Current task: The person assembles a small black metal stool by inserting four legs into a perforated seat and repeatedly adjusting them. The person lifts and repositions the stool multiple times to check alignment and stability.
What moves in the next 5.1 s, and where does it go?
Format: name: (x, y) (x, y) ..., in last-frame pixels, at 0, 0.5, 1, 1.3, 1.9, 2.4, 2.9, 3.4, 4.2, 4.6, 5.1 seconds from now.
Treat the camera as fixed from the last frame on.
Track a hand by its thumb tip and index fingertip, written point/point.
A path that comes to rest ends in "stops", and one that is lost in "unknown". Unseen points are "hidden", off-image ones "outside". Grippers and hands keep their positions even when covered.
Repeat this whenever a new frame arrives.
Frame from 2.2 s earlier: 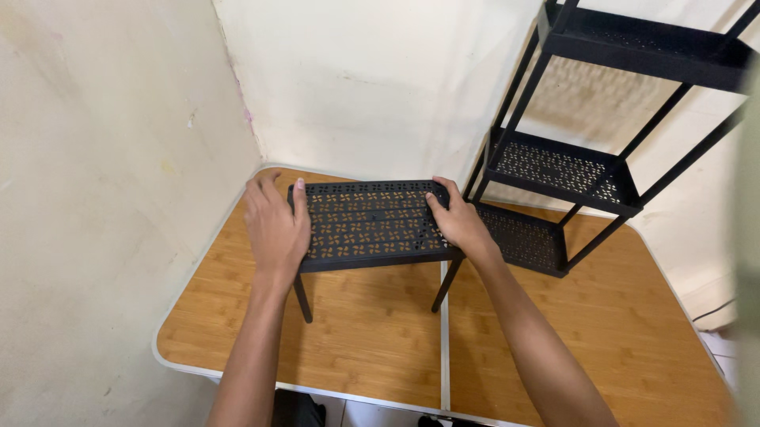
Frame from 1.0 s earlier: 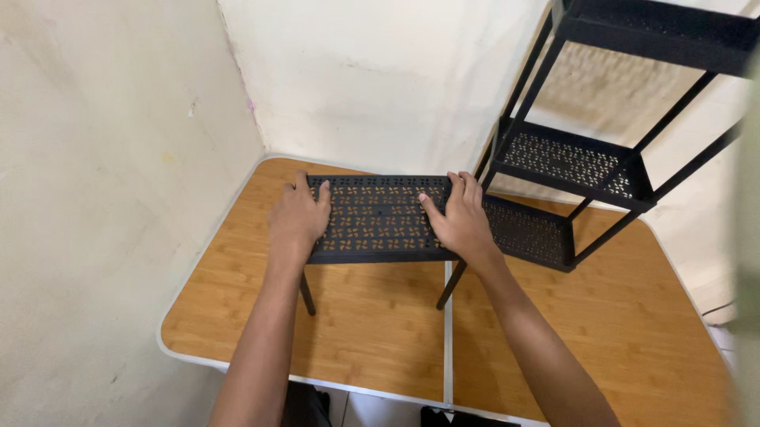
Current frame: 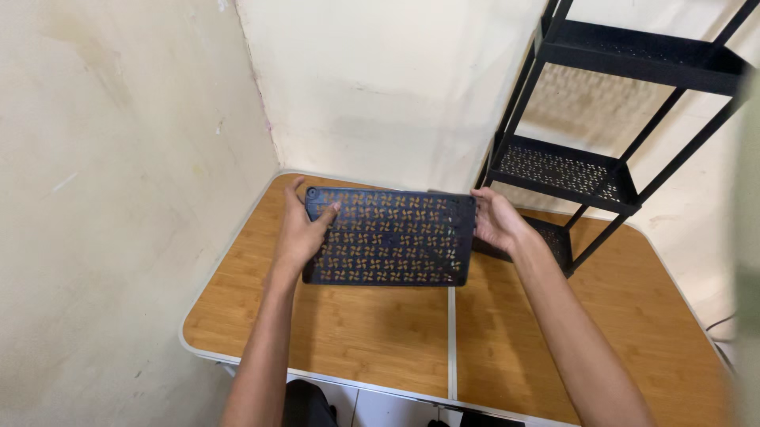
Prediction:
black perforated stool with four legs: (387, 237) (385, 242) (380, 256) stops
left hand: (337, 205)/(302, 178) (333, 252)/(327, 234) (329, 261)/(330, 258) (314, 217)/(326, 233) (313, 217)/(321, 241) (313, 221)/(323, 245) (315, 219)/(319, 232) (398, 270)/(395, 255) (390, 281)/(388, 267) stops
right hand: (473, 191)/(452, 200) (450, 244)/(447, 228) (451, 240)/(443, 239) (468, 215)/(450, 226) (469, 217)/(462, 231) (466, 218)/(463, 235) (469, 218)/(462, 236) (452, 234)/(456, 256) (441, 254)/(444, 275) (443, 254)/(439, 271) (435, 262)/(440, 281)

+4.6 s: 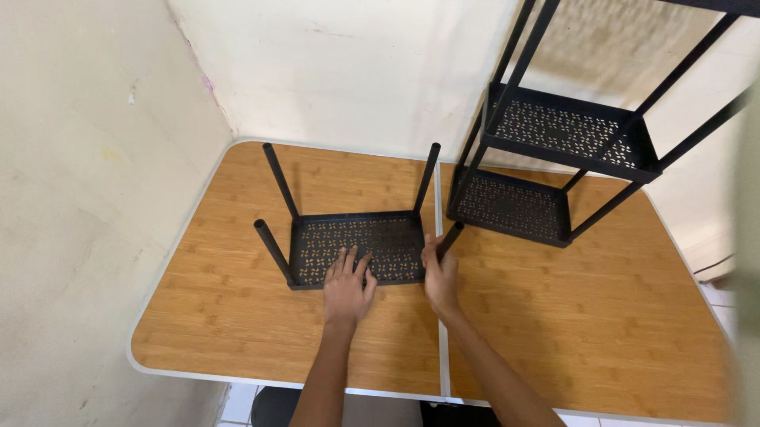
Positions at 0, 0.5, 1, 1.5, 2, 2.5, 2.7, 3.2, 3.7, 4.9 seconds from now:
left hand: (368, 272)/(367, 253) (366, 273)/(365, 254) (367, 274)/(366, 255) (367, 277)/(367, 258) (369, 275)/(366, 255) (372, 277)/(369, 258) (372, 276)/(368, 259) (295, 232)/(257, 215) (259, 221)/(284, 245) (289, 213)/(297, 245)
right hand: (430, 239)/(427, 259) (420, 246)/(427, 267) (418, 254)/(423, 275) (451, 221)/(444, 245) (440, 219)/(452, 249) (411, 269)/(409, 258) (384, 287)/(379, 263) (380, 293)/(380, 272) (360, 294)/(375, 257) (363, 292)/(374, 250)

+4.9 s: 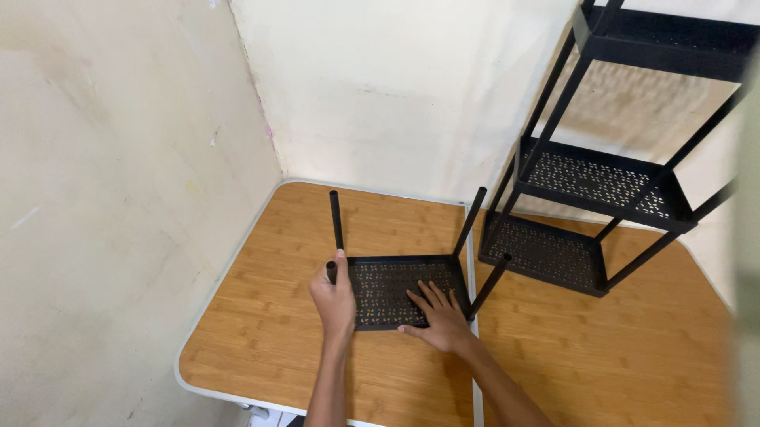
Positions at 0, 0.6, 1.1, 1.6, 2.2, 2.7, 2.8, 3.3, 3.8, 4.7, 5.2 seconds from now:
left hand: (342, 252)/(346, 282) (343, 256)/(345, 286) (341, 260)/(344, 290) (341, 262)/(345, 291) (343, 264)/(345, 293) (348, 271)/(345, 298) (349, 272)/(342, 300) (346, 271)/(342, 299) (347, 270)/(343, 298) (343, 273)/(345, 301) (344, 280)/(348, 303)

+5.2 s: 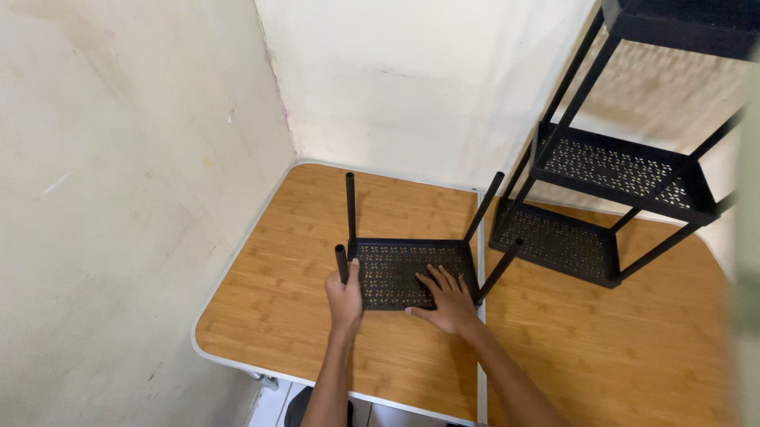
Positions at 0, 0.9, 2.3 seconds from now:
left hand: (356, 261)/(359, 283) (334, 236)/(345, 267) (338, 239)/(344, 269)

